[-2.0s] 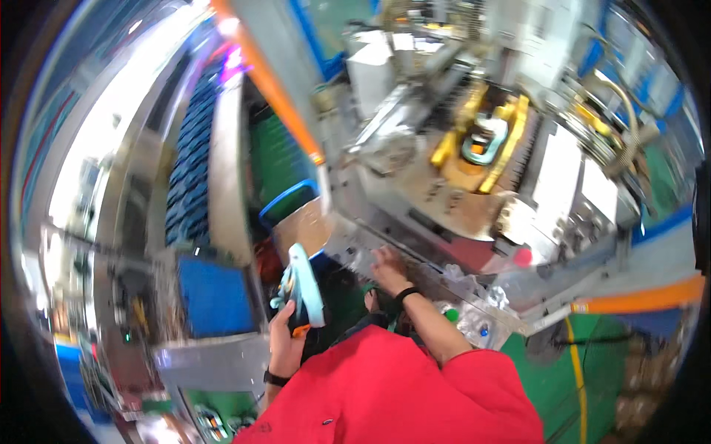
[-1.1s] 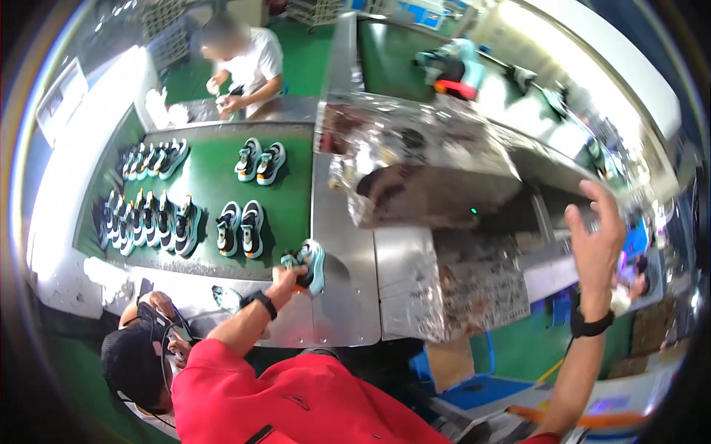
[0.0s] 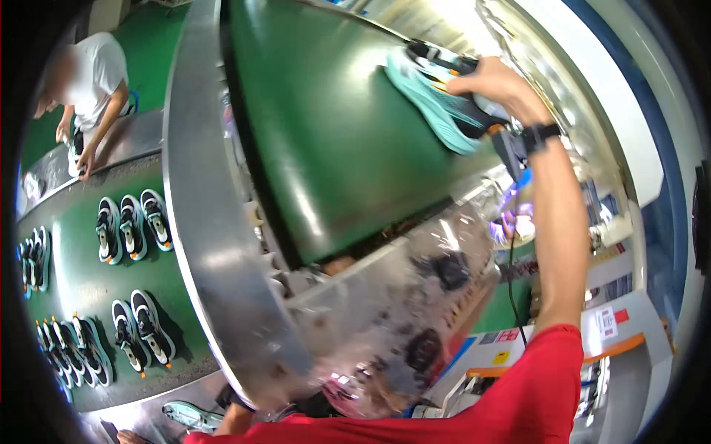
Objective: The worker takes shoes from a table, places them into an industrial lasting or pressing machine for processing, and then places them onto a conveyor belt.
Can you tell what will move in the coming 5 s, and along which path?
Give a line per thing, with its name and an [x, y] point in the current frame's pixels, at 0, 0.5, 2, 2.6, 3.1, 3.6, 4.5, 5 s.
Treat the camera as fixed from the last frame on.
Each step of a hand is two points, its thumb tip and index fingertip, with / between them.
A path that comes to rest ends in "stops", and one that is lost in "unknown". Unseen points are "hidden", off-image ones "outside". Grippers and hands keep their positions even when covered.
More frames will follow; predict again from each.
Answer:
black and mint sneaker: hidden hidden outside [498, 417] [490, 433] [489, 436] outside [211, 372]
black and mint sneaker: [444, 98] [631, 309] outside outside outside outside outside hidden
left hand: [255, 349]/[251, 339] [416, 406]/[414, 374] outside [479, 413]/[475, 406] [471, 423]/[469, 420] [468, 427]/[463, 422] [407, 443]/[402, 440] [213, 367]/[196, 362]
right hand: [463, 88]/[474, 80] [589, 294]/[607, 250] outside outside [416, 432]/[423, 430] outside outside [558, 371]/[563, 365]

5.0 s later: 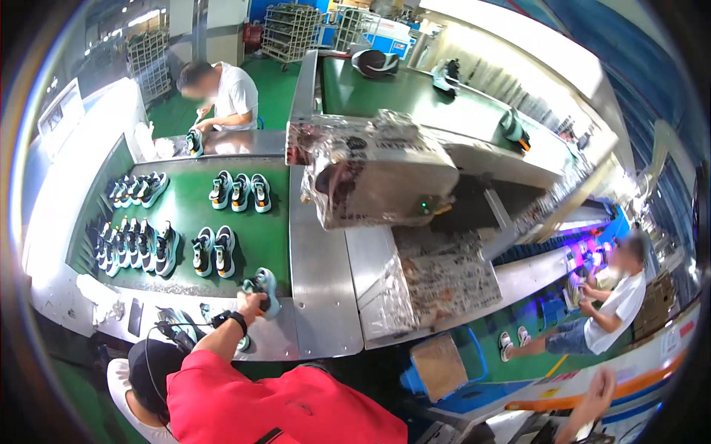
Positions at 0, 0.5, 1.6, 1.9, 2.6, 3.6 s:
black and mint sneaker: [262, 292] [244, 254] [236, 253] stops
black and mint sneaker: hidden hidden outside outside outside [499, 432]
black and mint sneaker: [374, 63] [374, 63] [512, 274] [511, 420] hidden outside
left hand: [266, 295]/[254, 292] [252, 270]/[234, 262] [430, 270]/[462, 308] [512, 414]/[514, 425] outside [488, 429]/[489, 421]
right hand: [600, 378]/[608, 371] [384, 63]/[373, 51] [570, 233]/[569, 217] outside/[548, 430] unknown

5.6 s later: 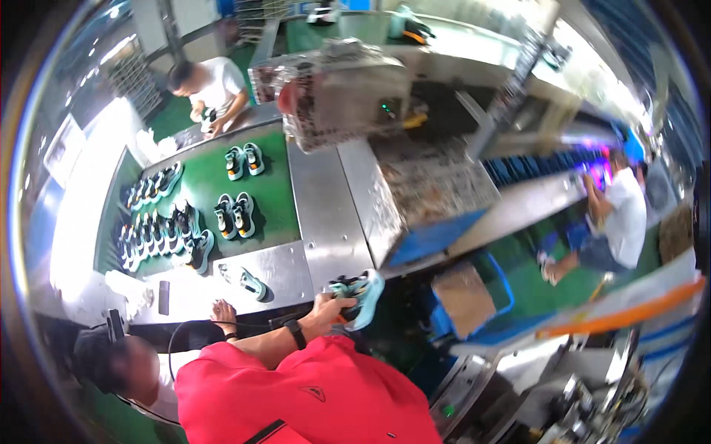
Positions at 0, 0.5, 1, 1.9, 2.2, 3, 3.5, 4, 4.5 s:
black and mint sneaker: [355, 297] [283, 183] [261, 154] stops
black and mint sneaker: hidden hidden hidden outside outside outside [540, 413] [519, 369] [505, 391]
black and mint sneaker: [412, 27] [412, 27] [415, 25] [536, 188] [534, 432] outside outside outside outside
left hand: [355, 299]/[353, 298] [287, 187]/[285, 191] [294, 191]/[285, 186] [484, 223]/[493, 207] [521, 427]/[539, 412] outside [525, 401]/[525, 391] [495, 350]/[492, 348] [476, 369]/[474, 367]

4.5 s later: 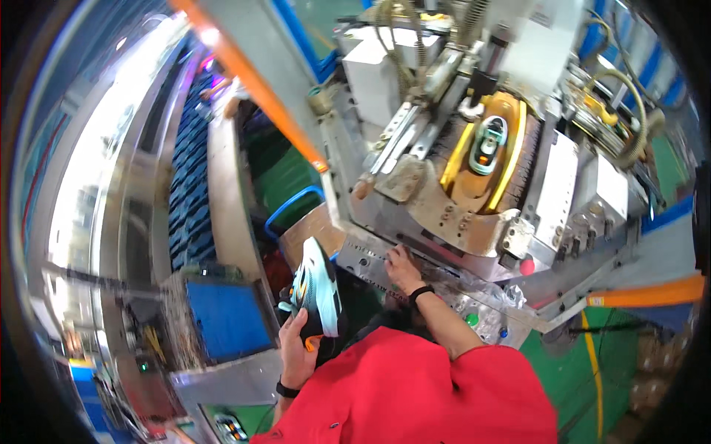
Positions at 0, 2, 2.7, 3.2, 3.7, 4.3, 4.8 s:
black and mint sneaker: [314, 291] [263, 426] [267, 429] stops
black and mint sneaker: hidden hidden hidden [509, 285] [511, 156] [462, 170] [277, 224]
black and mint sneaker: hidden hidden [85, 381] [241, 361] [570, 291] [557, 157] [493, 148]
left hand: [304, 311]/[310, 305] [275, 420]/[273, 429] [176, 381]/[173, 356] [287, 297]/[297, 257] [514, 177]/[491, 154] [451, 188]/[453, 187] [270, 260]/[275, 253]
right hand: [389, 261]/[390, 253] [95, 340]/[94, 347] [114, 369]/[86, 341] [318, 323]/[344, 273] [565, 312]/[590, 295] [563, 155]/[579, 156] [498, 142]/[513, 135]

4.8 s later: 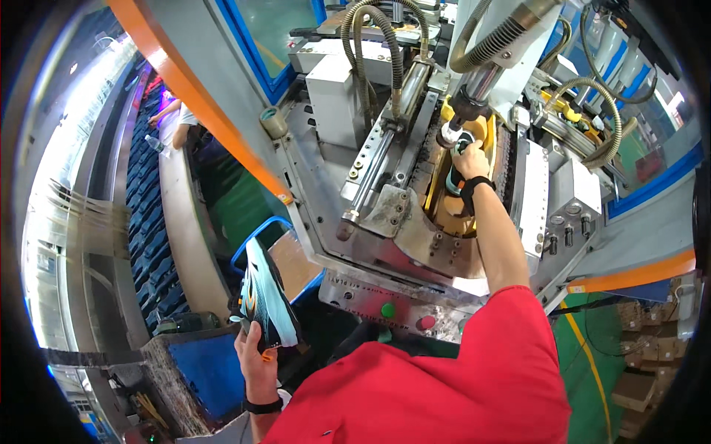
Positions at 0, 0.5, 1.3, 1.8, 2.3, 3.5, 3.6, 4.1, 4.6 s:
black and mint sneaker: [264, 297] [299, 322] [320, 324] [282, 388] outside hidden hidden hidden outside
black and mint sneaker: [461, 164] [475, 162] [475, 162] [475, 162] hidden hidden hidden hidden hidden
left hand: [255, 323]/[257, 313] [279, 340]/[283, 336] [301, 341]/[308, 333] [290, 385]/[290, 374] [288, 442]/[292, 439] outside outside unknown
right hand: [460, 154]/[474, 144] [369, 289]/[368, 281] [510, 5]/[515, 3] [504, 5]/[505, 4] [299, 58]/[306, 39] [156, 311]/[167, 301] [156, 314]/[168, 308] [157, 336]/[165, 333] [154, 327]/[163, 322]

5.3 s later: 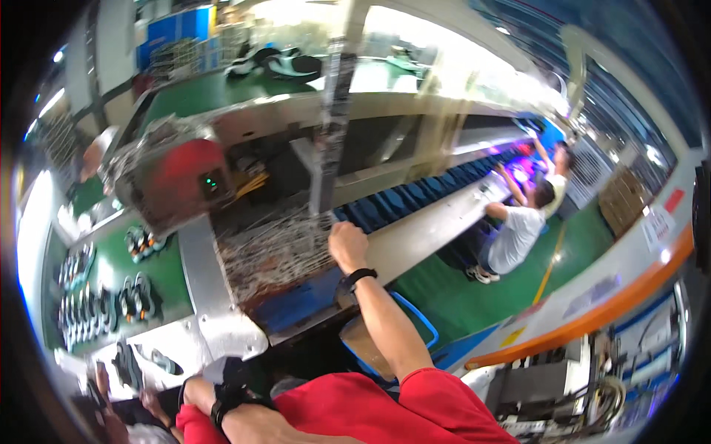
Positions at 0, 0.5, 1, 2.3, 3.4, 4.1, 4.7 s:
black and mint sneaker: hidden hidden hidden [211, 77] [283, 240] [289, 209] outside
right hand: [338, 222]/[342, 234] [345, 225]/[348, 232] [344, 226]/[344, 234] [337, 232]/[341, 223] [287, 238]/[299, 193] [288, 227]/[310, 205] outside

